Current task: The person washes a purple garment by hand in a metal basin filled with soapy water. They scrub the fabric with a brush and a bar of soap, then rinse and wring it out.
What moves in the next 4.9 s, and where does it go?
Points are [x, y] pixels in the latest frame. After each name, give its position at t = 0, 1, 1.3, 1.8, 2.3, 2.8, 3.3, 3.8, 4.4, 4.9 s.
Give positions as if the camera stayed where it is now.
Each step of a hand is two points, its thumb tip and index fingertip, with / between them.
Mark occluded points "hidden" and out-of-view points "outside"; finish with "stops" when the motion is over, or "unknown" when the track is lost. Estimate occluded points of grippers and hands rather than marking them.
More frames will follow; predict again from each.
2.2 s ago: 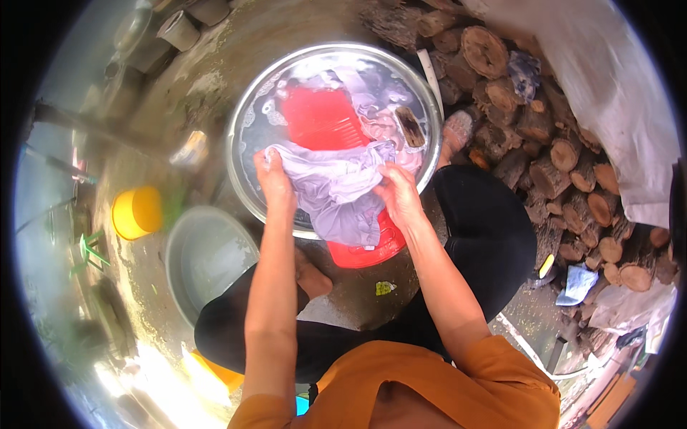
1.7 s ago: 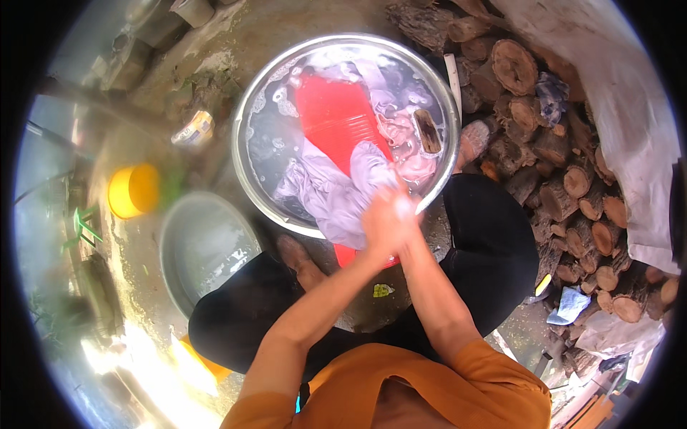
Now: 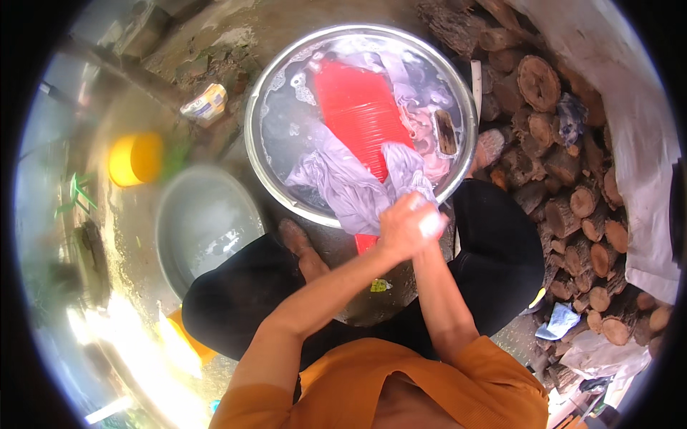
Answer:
light purple garment: [354, 188] [387, 102] [392, 169] [400, 177] [345, 170] [380, 173] [383, 169] [410, 183] [377, 186] [368, 183]
left hand: [419, 188]/[404, 178] [334, 32]/[346, 22] [325, 141]/[317, 139] [353, 141]/[351, 129] [411, 162]/[400, 160] [364, 187]/[350, 189] [350, 101]/[344, 92] [332, 122]/[330, 124] [342, 183]/[331, 163] [324, 147]/[319, 143]
right hand: [412, 191]/[398, 177] [409, 164]/[404, 155] [461, 200]/[452, 182] [456, 183]/[447, 169] [402, 171]/[389, 167] [442, 178]/[448, 159] [443, 204]/[441, 199] [502, 195]/[501, 185] [433, 193]/[441, 181] [416, 200]/[424, 185]

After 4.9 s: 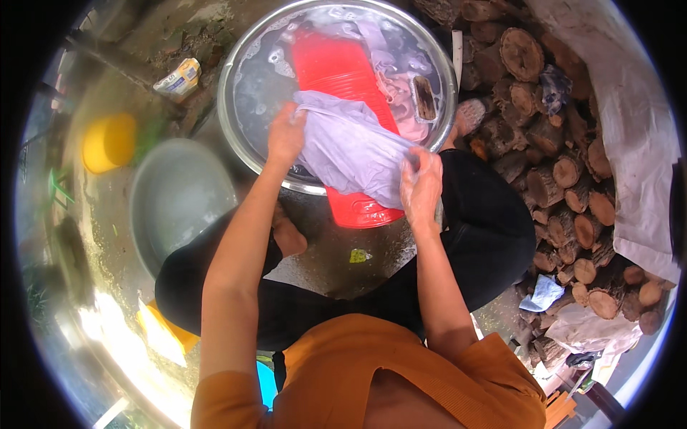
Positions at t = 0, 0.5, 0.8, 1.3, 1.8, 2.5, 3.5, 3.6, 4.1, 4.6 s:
light purple garment: [349, 148] [358, 151] [344, 146] [356, 143] [344, 141] [349, 155] [345, 143] [345, 144] [349, 146] [339, 135]
left hand: [303, 111]/[298, 109] [298, 124]/[291, 116] [300, 131]/[289, 118] [337, 144]/[333, 135] [402, 159]/[394, 165] [367, 127]/[355, 137] [346, 146]/[344, 134] [338, 138]/[337, 126] [336, 141]/[341, 136] [339, 157]/[324, 146]
right hand: [398, 165]/[407, 149] [444, 127]/[448, 114] [359, 170]/[365, 165] [408, 147]/[412, 139] [391, 150]/[382, 142] [398, 143]/[384, 142] [368, 159]/[375, 152] [375, 158]/[380, 152] [404, 140]/[402, 135] [368, 170]/[369, 163]

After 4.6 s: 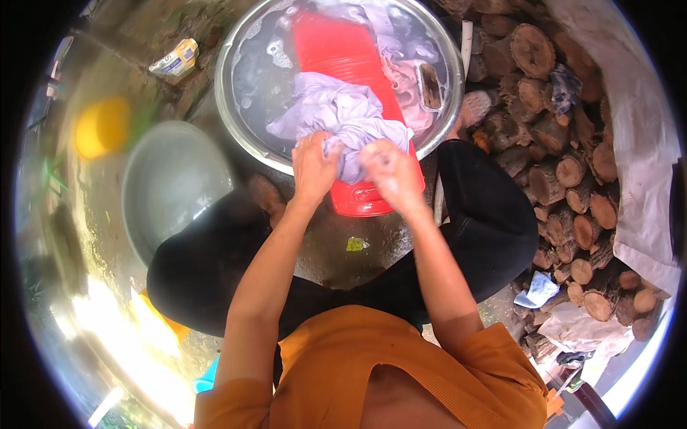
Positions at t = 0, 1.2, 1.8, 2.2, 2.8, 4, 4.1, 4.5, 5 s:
light purple garment: [341, 120] [349, 128] [346, 138] [342, 137] [366, 139] [374, 127] [377, 138] [369, 137] [329, 106]
left hand: [340, 143]/[325, 131] [352, 109]/[351, 104] [370, 113]/[355, 107] [348, 108]/[335, 97] [389, 165]/[379, 152] [377, 133]/[363, 117] [392, 150]/[378, 131] [380, 153]/[365, 136] [281, 36]/[288, 18]
right hand: [371, 158]/[372, 151] [397, 141]/[383, 138] [386, 128]/[369, 123] [374, 136]/[367, 125] [382, 142]/[357, 129] [374, 138]/[360, 130] [384, 139]/[364, 133] [377, 146]/[365, 138] [378, 129]/[380, 116]

